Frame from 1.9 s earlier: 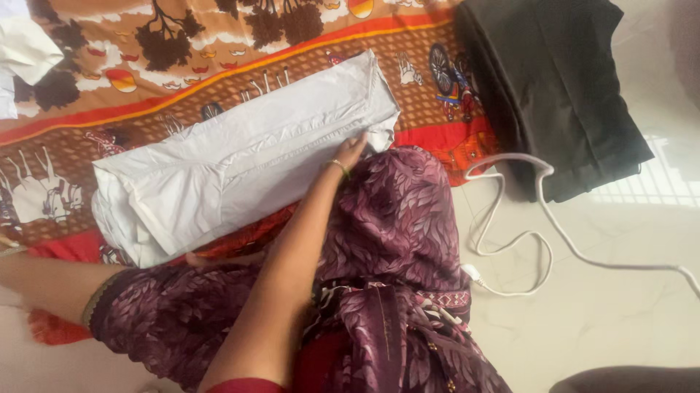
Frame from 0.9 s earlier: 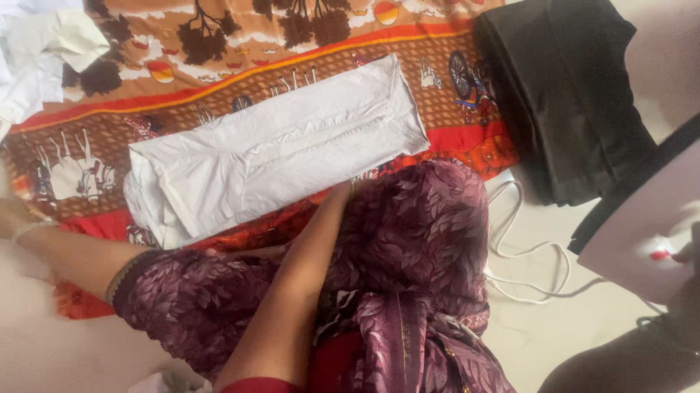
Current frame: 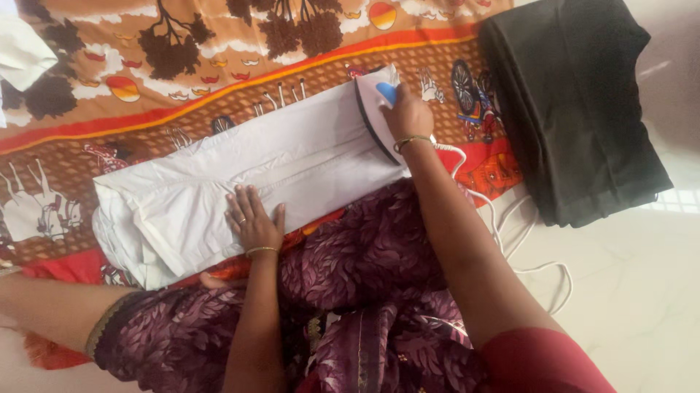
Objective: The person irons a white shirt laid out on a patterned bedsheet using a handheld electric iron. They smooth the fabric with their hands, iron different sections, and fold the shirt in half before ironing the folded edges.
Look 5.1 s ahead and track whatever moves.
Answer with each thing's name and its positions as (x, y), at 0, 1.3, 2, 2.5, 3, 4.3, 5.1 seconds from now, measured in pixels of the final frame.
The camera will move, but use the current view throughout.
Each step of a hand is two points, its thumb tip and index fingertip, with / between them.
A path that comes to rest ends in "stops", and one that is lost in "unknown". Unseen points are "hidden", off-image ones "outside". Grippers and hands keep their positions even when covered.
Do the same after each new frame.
white and blue electric iron: (383, 111) (409, 136) (415, 91) (344, 129) (340, 127) (290, 171) (258, 196)
left hand: (282, 205)/(248, 188) (281, 204)/(250, 186) (279, 202)/(248, 185) (276, 204)/(247, 187) (258, 236)/(226, 215) (239, 254)/(206, 240) (230, 249)/(211, 240)
right hand: (380, 111)/(399, 100) (405, 128)/(426, 121) (405, 85)/(432, 79) (337, 126)/(358, 117) (327, 124)/(351, 113) (300, 174)/(289, 145) (268, 199)/(250, 171)

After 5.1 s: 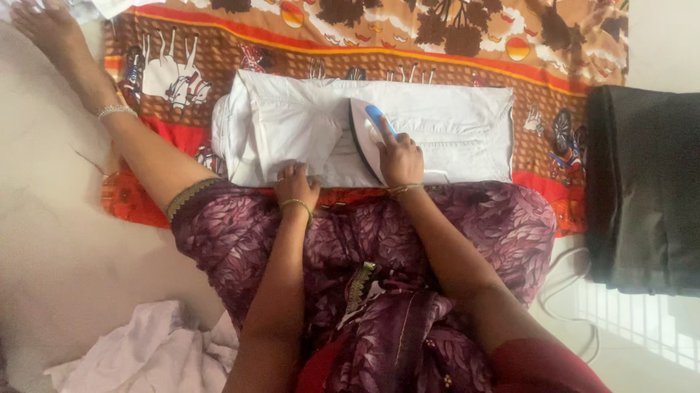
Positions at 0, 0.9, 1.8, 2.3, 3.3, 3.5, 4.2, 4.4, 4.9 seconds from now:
white and blue electric iron: (376, 138) (362, 119) (367, 134) (342, 118) (295, 133) (296, 133) (278, 139) (278, 152) (290, 119)
left hand: (315, 180)/(304, 165) (323, 176)/(308, 153) (323, 169)/(305, 157) (323, 167)/(306, 159) (281, 155)/(255, 146) (277, 164)/(270, 163) (270, 164)/(264, 163) (254, 156)/(242, 152) (265, 161)/(255, 160)
right hand: (381, 144)/(384, 113) (369, 132)/(372, 99) (375, 139)/(378, 106) (354, 123)/(351, 91) (309, 140)/(297, 111) (313, 138)/(303, 105) (292, 145)/(276, 118) (292, 157)/(274, 135) (308, 127)/(301, 90)

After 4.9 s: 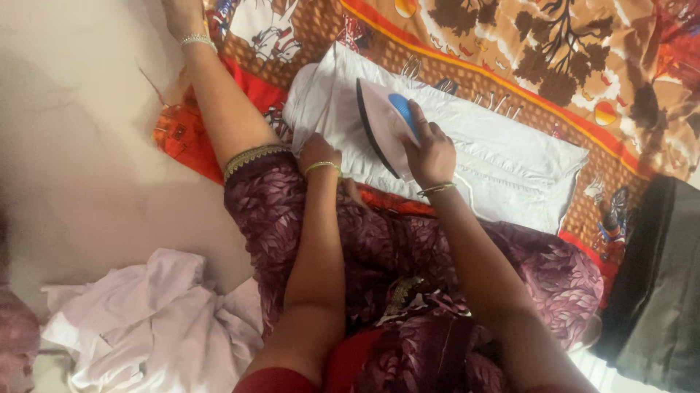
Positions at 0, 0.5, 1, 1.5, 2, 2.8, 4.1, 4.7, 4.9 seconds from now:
white and blue electric iron: (388, 126) (371, 142) (374, 177) (447, 153) (437, 158) (522, 189) (618, 257) (644, 267) (641, 265)
left hand: (334, 152)/(322, 147) (323, 153)/(315, 146) (330, 149)/(315, 143) (333, 159)/(317, 144) (328, 162)/(315, 145) (325, 160)/(313, 147) (330, 162)/(314, 154) (332, 165)/(318, 157) (334, 166)/(322, 158)
right hand: (401, 139)/(414, 103) (382, 152)/(378, 117) (390, 191)/(374, 161) (447, 170)/(472, 135) (445, 165)/(470, 135) (522, 191)/(562, 177) (623, 264)/(664, 256) (634, 275)/(658, 282) (623, 273)/(643, 280)

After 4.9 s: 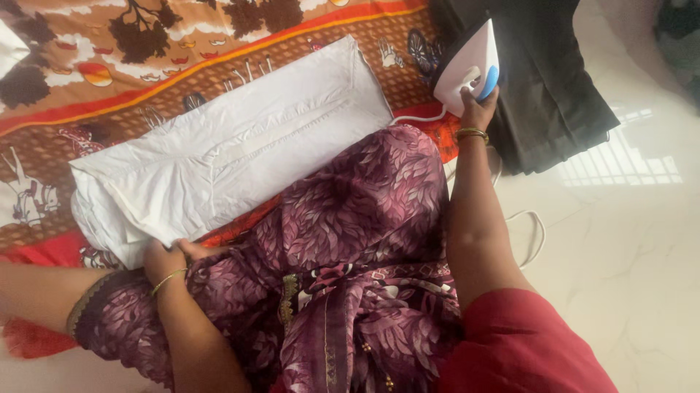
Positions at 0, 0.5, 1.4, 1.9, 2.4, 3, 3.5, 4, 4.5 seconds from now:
white and blue electric iron: (468, 70) (461, 59) (458, 55) (461, 54) (456, 55) (454, 44) (451, 37) stops
left hand: (178, 239)/(164, 242) (174, 237)/(165, 241) (172, 234)/(162, 244) (174, 239)/(160, 244) (175, 242)/(164, 247) (171, 239)/(163, 246) (174, 238)/(162, 246) (175, 240)/(164, 250) (171, 248)/(141, 250)
right hand: (462, 89)/(479, 80) (452, 92)/(469, 75) (439, 81)/(454, 70) (446, 84)/(464, 75) (445, 87)/(463, 76) (436, 77)/(457, 69) (433, 70)/(452, 61) (436, 91)/(454, 78) (419, 104)/(440, 87)

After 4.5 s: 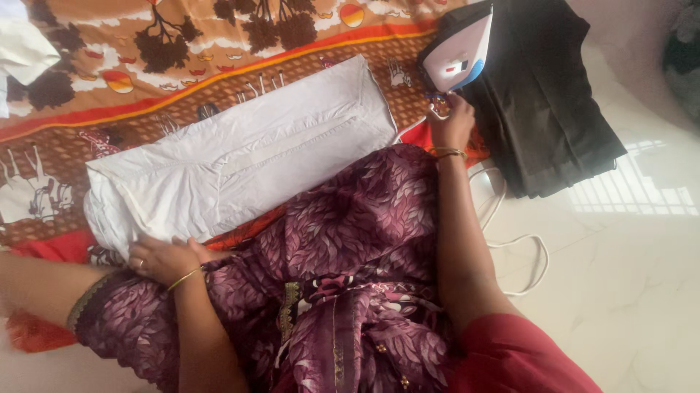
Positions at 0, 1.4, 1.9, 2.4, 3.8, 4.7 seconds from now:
white shirt: (243, 159) (241, 158) (208, 170) (195, 172) stops
left hand: (178, 236)/(150, 236) (295, 253)/(298, 246) (296, 251)/(298, 247) (279, 242)/(277, 239) (245, 175)/(235, 160) (259, 180)/(242, 173)
right hand: (427, 114)/(448, 99) (369, 120)/(382, 117) (269, 161)/(258, 147) (242, 179)/(239, 173) (244, 137)/(244, 114) (264, 115)/(263, 107)

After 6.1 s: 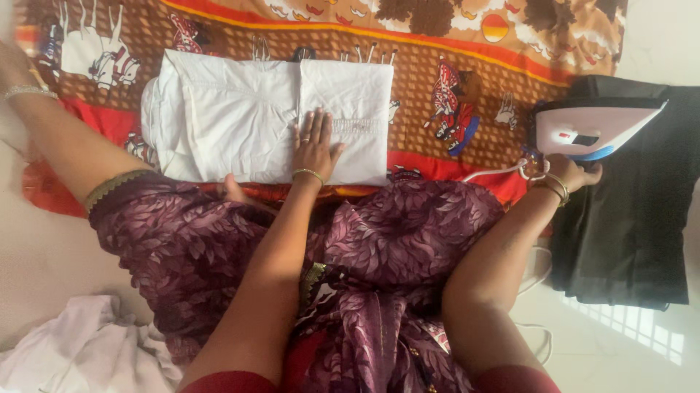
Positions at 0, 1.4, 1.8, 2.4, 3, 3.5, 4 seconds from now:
white and blue electric iron: (593, 129) (319, 121) (318, 101) (318, 125) (323, 90) (321, 122) (324, 99)
left hand: (343, 145)/(327, 113) (254, 174)/(243, 161) (272, 168)/(266, 157) (277, 167)/(275, 158) (285, 174)/(282, 165) (305, 151)/(291, 131) (339, 99)/(317, 88)
right hand: (567, 154)/(587, 151) (308, 104)/(329, 110) (300, 85)/(322, 89) (303, 112)/(324, 114) (307, 73)/(325, 76) (310, 113)/(330, 116) (325, 94)/(336, 97)

